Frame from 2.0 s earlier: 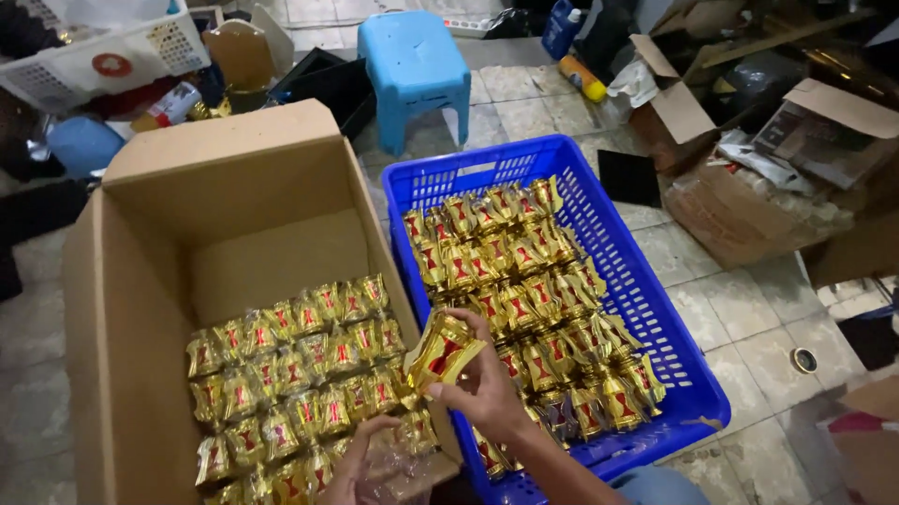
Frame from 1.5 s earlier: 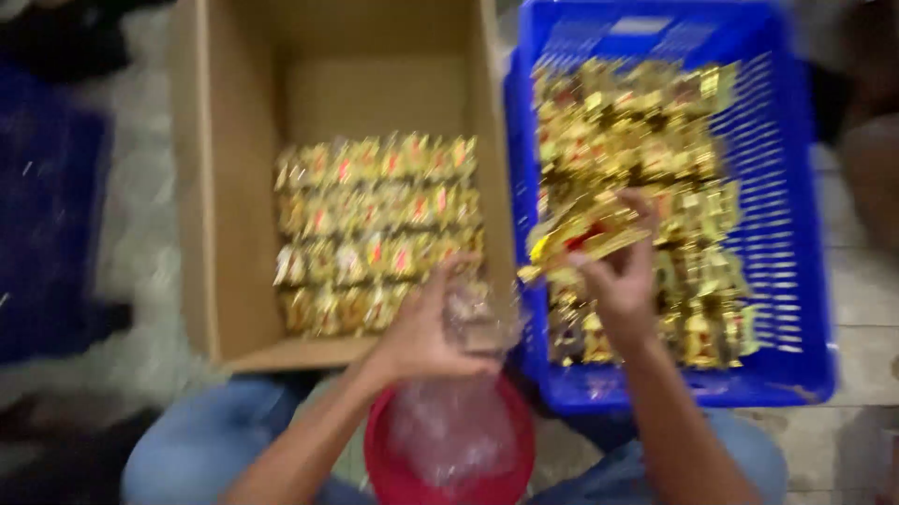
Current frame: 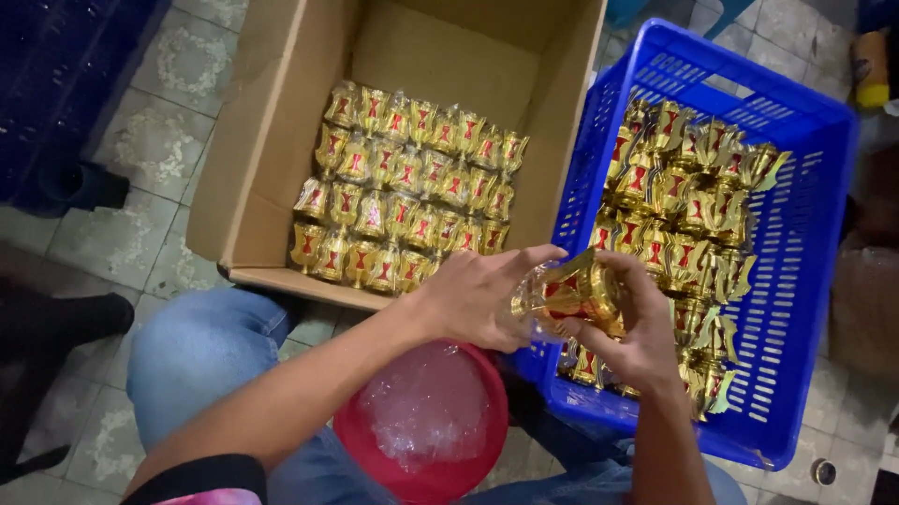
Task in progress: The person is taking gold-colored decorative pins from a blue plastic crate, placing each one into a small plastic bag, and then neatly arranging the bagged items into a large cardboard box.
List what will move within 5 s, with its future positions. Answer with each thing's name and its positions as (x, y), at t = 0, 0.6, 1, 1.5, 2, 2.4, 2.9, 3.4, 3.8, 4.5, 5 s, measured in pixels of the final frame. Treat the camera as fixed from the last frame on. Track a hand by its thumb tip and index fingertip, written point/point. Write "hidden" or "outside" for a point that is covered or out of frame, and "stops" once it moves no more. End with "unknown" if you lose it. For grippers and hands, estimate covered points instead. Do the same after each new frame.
gold trophy-shaped ornament: (573, 295) (559, 299) (549, 305) (524, 316) (509, 325) (496, 337) (513, 328) (533, 319) (523, 341) (500, 341) (491, 346)
small clear plastic bag: (528, 303) (522, 312) (527, 323) (523, 324) (509, 331) (504, 336) (518, 333) (542, 313) (555, 330) (537, 332) (535, 332)
left hand: (530, 331)/(561, 250) (552, 338)/(566, 244) (547, 322)/(564, 264) (532, 309)/(549, 276) (528, 308)/(539, 292) (526, 302)/(530, 302) (524, 314)/(545, 285) (523, 369)/(546, 270) (520, 387)/(540, 310) (515, 324)/(539, 312) (513, 328)/(535, 307)
right hand: (555, 327)/(580, 258) (555, 329)/(562, 269) (587, 340)/(589, 288) (570, 330)/(567, 314) (564, 331)/(567, 330) (571, 339)/(565, 310) (544, 351)/(549, 350) (554, 342)/(555, 335) (577, 364)/(578, 344) (639, 357)/(624, 340) (673, 336)/(630, 331)

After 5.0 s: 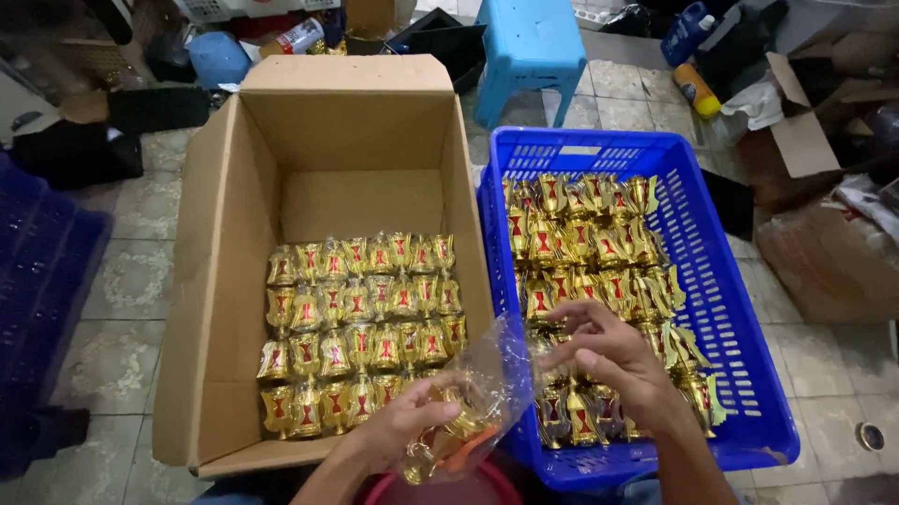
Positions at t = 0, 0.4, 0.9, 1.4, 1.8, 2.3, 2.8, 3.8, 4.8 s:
gold trophy-shaped ornament: (449, 432) (446, 427) (435, 375) (465, 378) (471, 369) (463, 379) (449, 392) (443, 414) (451, 388)
small clear plastic bag: (475, 403) (486, 396) (450, 345) (466, 347) (459, 350) (447, 368) (438, 379) (437, 397) (469, 374)
left hand: (457, 408)/(479, 379) (469, 415)/(479, 390) (445, 364)/(447, 338) (485, 392)/(472, 353) (448, 345)/(419, 356) (419, 359)/(413, 363) (411, 376)/(420, 370) (415, 393)/(410, 389) (452, 423)/(435, 329)
right hand: (571, 359)/(545, 368) (558, 337)/(539, 338) (532, 371)/(508, 337) (462, 415)/(456, 360) (470, 384)/(455, 357) (469, 404)/(457, 368) (465, 417)/(441, 383) (457, 430)/(439, 398) (454, 407)/(463, 387)

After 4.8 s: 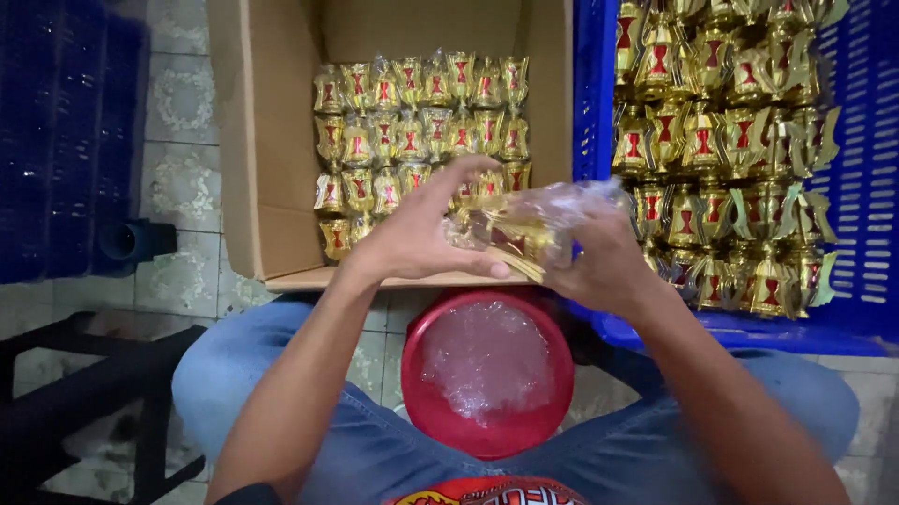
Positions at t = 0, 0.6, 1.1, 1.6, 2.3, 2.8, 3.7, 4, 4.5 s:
gold trophy-shaped ornament: (517, 238) (533, 255) (534, 242) (539, 226) (514, 237) (528, 255) (517, 247) (516, 238) (508, 234)
small clear plastic bag: (541, 224) (570, 246) (570, 233) (563, 213) (522, 218) (533, 245) (528, 244) (533, 236) (517, 235)
left hand: (515, 276)/(506, 167) (535, 277)/(547, 223) (523, 249)/(530, 214) (556, 274)/(517, 180) (527, 228)/(484, 177) (545, 256)/(511, 196) (549, 277)/(511, 195) (549, 268)/(510, 194) (531, 266)/(506, 175)
right hand: (517, 258)/(531, 238) (543, 280)/(537, 255) (570, 256)/(584, 231) (543, 255)/(579, 213) (527, 269)/(539, 225) (564, 218)/(560, 249) (564, 229)/(567, 233) (539, 232)/(538, 208) (540, 247)/(534, 232)

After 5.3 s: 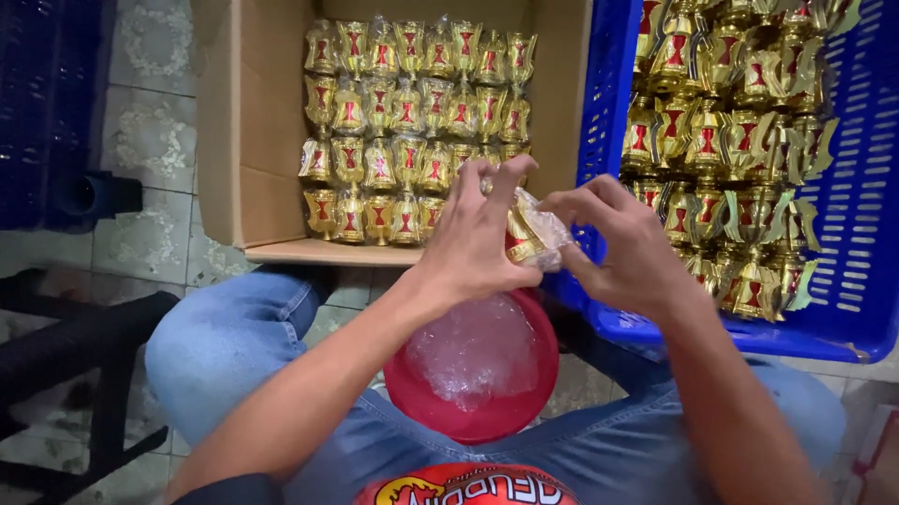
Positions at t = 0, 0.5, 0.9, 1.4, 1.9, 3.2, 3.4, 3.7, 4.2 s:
small clear plastic bag: (534, 230) (541, 229) (546, 223) (531, 238) (536, 221) (533, 232) (527, 217) (527, 211) (523, 231)
left hand: (528, 265)/(534, 163) (549, 267)/(540, 168) (557, 254)/(543, 160) (535, 278)/(547, 156) (554, 262)/(529, 154) (544, 277)/(547, 160) (545, 260)/(534, 140) (540, 250)/(524, 131) (543, 241)/(488, 149)
right hand: (562, 248)/(548, 214) (571, 227)/(566, 239) (572, 207)/(558, 186) (554, 235)/(536, 218) (561, 219)/(555, 198) (566, 212)/(567, 221) (557, 216)/(556, 200) (561, 207)/(561, 206) (504, 259)/(528, 211)

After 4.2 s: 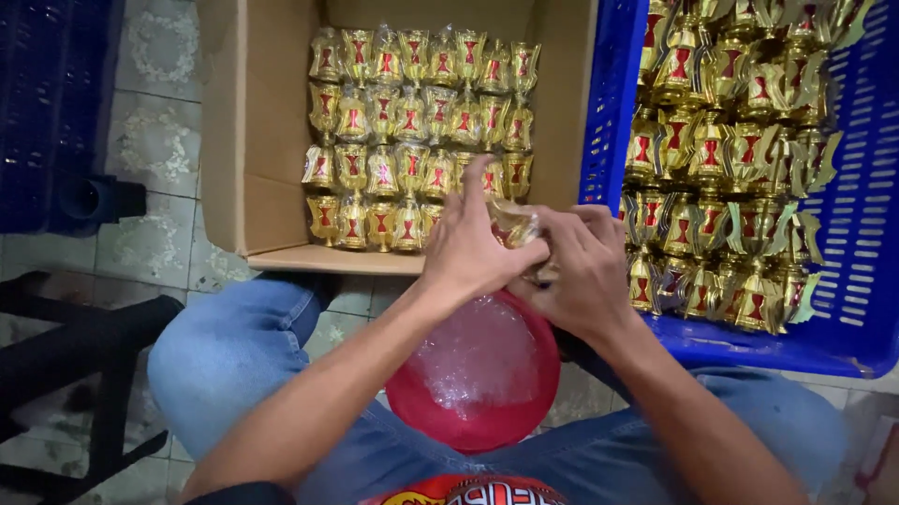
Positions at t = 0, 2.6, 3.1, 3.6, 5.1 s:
gold trophy-shaped ornament: (521, 236) hidden hidden hidden outside
small clear plastic bag: (523, 236) hidden hidden hidden outside
small clear plastic bag: hidden hidden hidden (474, 314) (509, 125)
left hand: (543, 246)/(488, 154) (445, 323)/(454, 306) (449, 317)/(442, 279) (455, 310)/(454, 296) (419, 57)/(437, 87)
right hand: (504, 264)/(529, 216) (584, 36)/(607, 41) unknown

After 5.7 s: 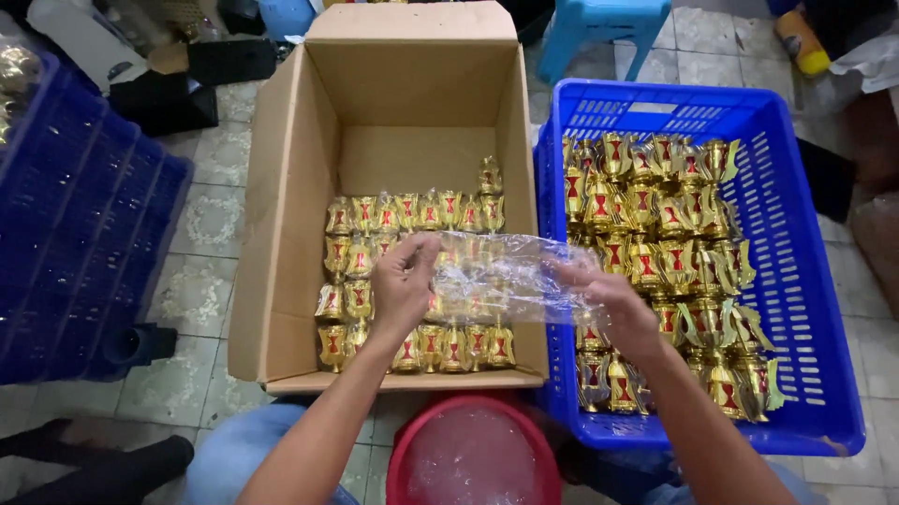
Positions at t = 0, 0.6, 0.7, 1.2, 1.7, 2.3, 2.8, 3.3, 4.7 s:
small clear plastic bag: (503, 278) (493, 283) (493, 291) (491, 265) (494, 276) (518, 325) (511, 320) (475, 310) (519, 338)
left hand: (431, 235)/(443, 245) (426, 242)/(436, 263) (430, 242)/(442, 263) (406, 234)/(421, 260) (409, 245)/(420, 263) (540, 359)/(516, 284) (521, 345)/(514, 277) (495, 342)/(466, 247) (517, 381)/(514, 292)
right hand: (598, 283)/(558, 280) (552, 319)/(549, 260) (557, 301)/(547, 269) (576, 282)/(563, 268) (559, 282)/(562, 297) (523, 340)/(521, 322) (521, 337)/(515, 323) (712, 275)/(717, 264) (634, 328)/(649, 263)

